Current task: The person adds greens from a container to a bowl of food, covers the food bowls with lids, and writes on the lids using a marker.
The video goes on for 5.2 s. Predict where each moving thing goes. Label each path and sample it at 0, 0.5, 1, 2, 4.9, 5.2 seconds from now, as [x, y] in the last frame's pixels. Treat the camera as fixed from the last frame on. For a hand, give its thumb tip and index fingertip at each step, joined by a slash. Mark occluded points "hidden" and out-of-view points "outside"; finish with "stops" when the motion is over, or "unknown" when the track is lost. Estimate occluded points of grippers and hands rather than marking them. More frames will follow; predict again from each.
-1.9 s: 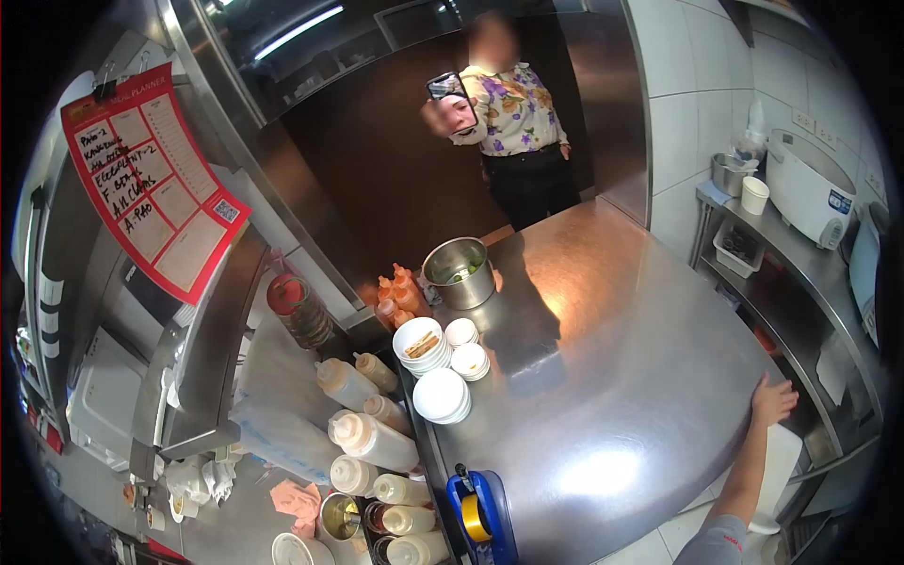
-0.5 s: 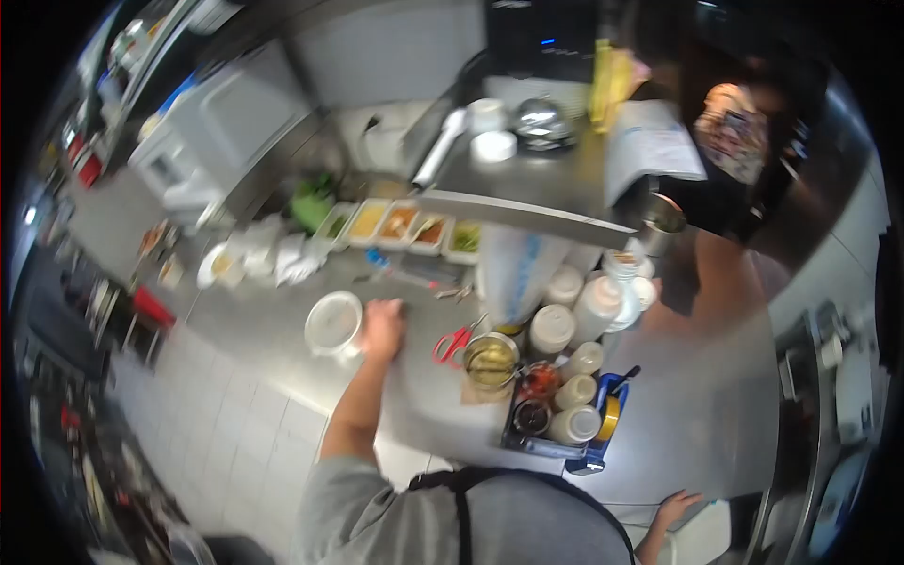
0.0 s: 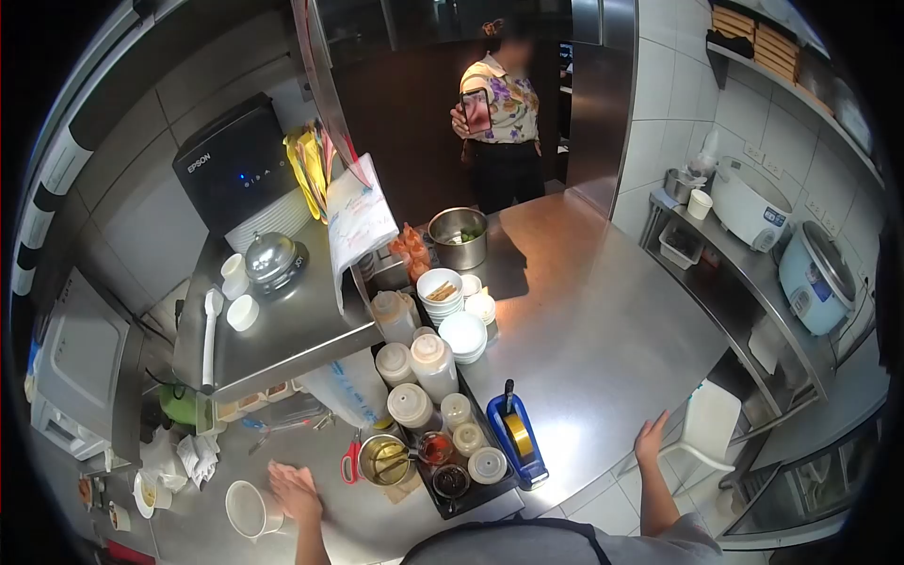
pink cleaning cloth: [290, 482] [327, 510] [264, 483] [413, 526] hidden [407, 506]
left hand: [296, 479]/[277, 470] [331, 514]/[319, 494] [248, 490]/[264, 475] [434, 533]/[412, 515] [435, 490]/[405, 489] [437, 498]/[408, 498]

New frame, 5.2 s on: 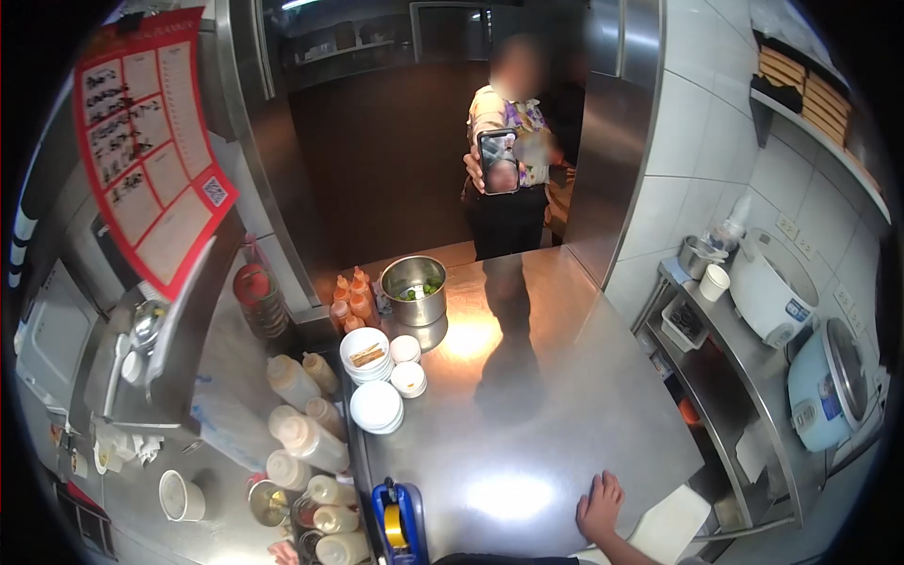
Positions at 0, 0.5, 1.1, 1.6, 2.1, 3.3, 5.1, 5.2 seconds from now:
pink cleaning cloth: [282, 552] [285, 548] [299, 562] stops
white paper bowl with fogged lid: [181, 496] [181, 496] [181, 496] [181, 496] [181, 496] [185, 490] [203, 491] [203, 491]
paper bowl of noodles: [103, 460] [103, 460] [103, 460] [103, 460] [103, 460] [103, 460] hidden [134, 502]
left hand: [310, 556]/[285, 546] outside/[286, 551] outside outside outside [172, 493]/[172, 482] unknown
right hand: [584, 500]/[599, 479] [559, 517]/[568, 500] outside outside outside outside unknown

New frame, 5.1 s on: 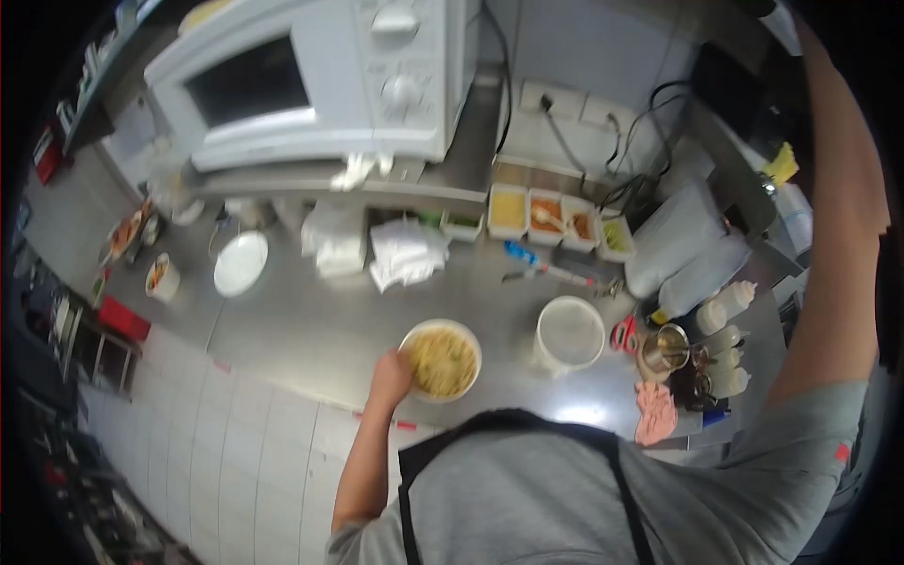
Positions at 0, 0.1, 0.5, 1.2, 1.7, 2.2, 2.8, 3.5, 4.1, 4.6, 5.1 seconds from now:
paper bowl of noodles: hidden [454, 354] [479, 380] [465, 351] [467, 350] [495, 343] stops
clear plastic lid: hidden hidden [456, 329] [465, 349] [467, 348] [494, 340] stops

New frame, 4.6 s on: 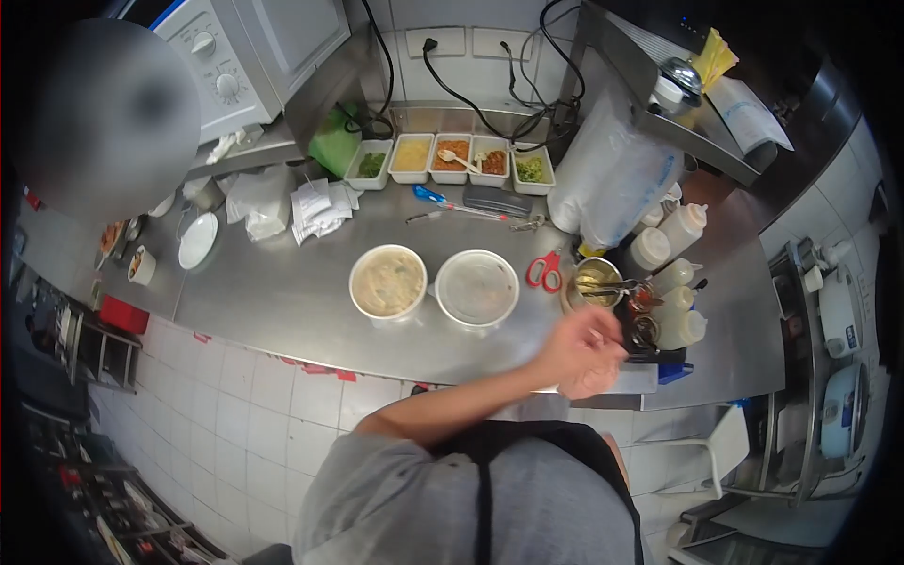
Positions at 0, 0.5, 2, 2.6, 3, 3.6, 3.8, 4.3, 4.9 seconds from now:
paper bowl of noodles: [388, 282] [388, 282] [388, 282] [388, 282] [388, 282] [405, 283] [402, 283] [382, 300] [398, 284]
clear plastic lid: [388, 281] [388, 281] [388, 281] [388, 281] [388, 281] [405, 281] [402, 282] [382, 298] [398, 283]
black marker: hidden hidden [708, 289] [491, 279] [516, 228] [428, 244] [414, 249] [365, 288] [398, 269]
black marker cap: hidden hidden hidden hidden [324, 264] [352, 279] [350, 279] [330, 294] [349, 282]
left hand: [612, 349]/[608, 327] [376, 248]/[373, 244] [338, 277]/[316, 268] [451, 326]/[443, 319] [334, 270]/[336, 280] [370, 288]/[364, 289] [372, 291]/[362, 289] [349, 303]/[343, 300] [370, 290]/[361, 288]
right hand: [573, 444]/[567, 440] [401, 326]/[408, 334] [711, 293]/[711, 294] [465, 258]/[452, 299] [596, 207]/[518, 187] [428, 238]/[421, 229] [415, 242]/[404, 238] [346, 286]/[348, 277] [378, 272]/[388, 281]

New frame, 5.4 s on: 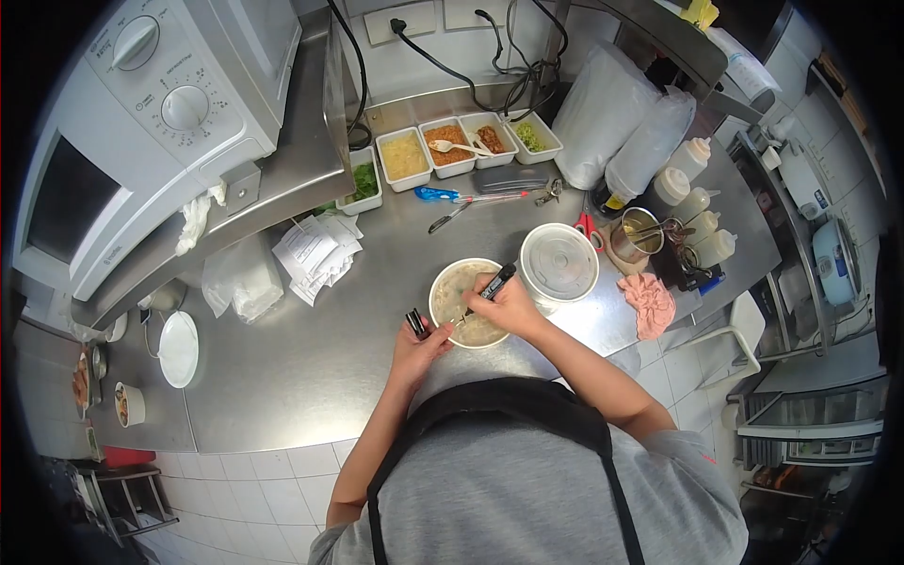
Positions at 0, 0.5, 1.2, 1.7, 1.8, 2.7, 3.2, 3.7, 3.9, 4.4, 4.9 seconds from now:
white paper bowl with fogged lid: [559, 263] [559, 263] [515, 311] [494, 307] stops
paper bowl of noodles: [470, 304] [470, 304] [427, 245] stops
clear plastic lid: [470, 302] [470, 303] [427, 242] stops
black marker: [490, 290] [491, 287] [538, 276] [508, 289] [509, 290] [507, 285] [511, 280] [516, 277] [514, 278] [512, 280] [503, 284]
black marker cap: [418, 325] [418, 325] [430, 314] [440, 319] stops
left hand: [449, 323]/[430, 325] [449, 324]/[431, 325] [439, 306]/[447, 323] [465, 317]/[453, 322] stops
right hand: [466, 297]/[481, 304] [473, 286]/[484, 297] [527, 278]/[523, 267] [486, 291]/[485, 299] [485, 294]/[490, 305] [485, 290]/[496, 299] [490, 287]/[500, 297] [494, 283]/[506, 295] [495, 283]/[508, 295] [492, 285]/[505, 297] [488, 284]/[493, 295]

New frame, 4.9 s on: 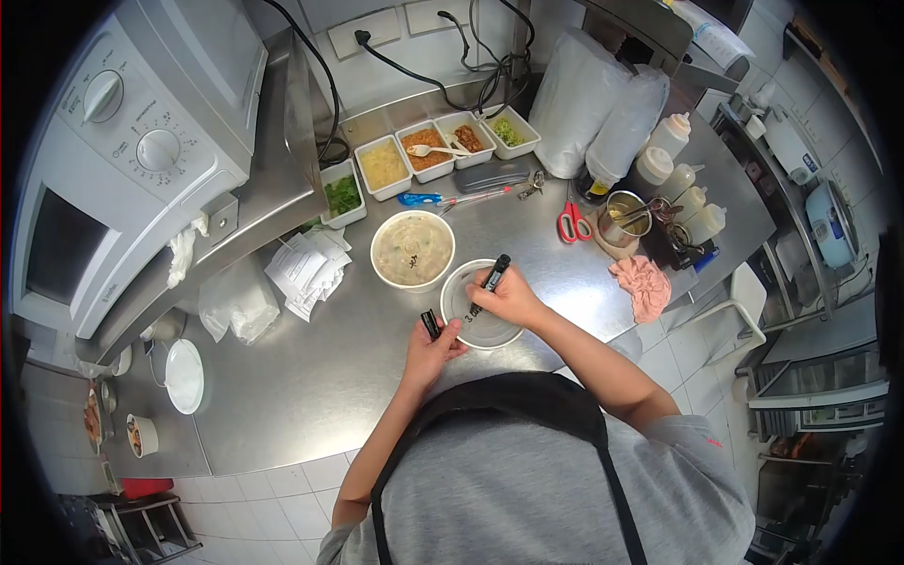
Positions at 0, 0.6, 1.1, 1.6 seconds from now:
black marker: [490, 282] [494, 301] [498, 310] [506, 326]
black marker cap: [431, 325] [434, 324] [440, 347] [476, 352]
left hand: [457, 319]/[444, 326] [447, 333]/[442, 328] [458, 355]/[450, 350] [482, 362]/[486, 354]
right hand: [475, 284]/[481, 295] [509, 276]/[471, 299] [492, 301]/[475, 321] [491, 315]/[482, 337]

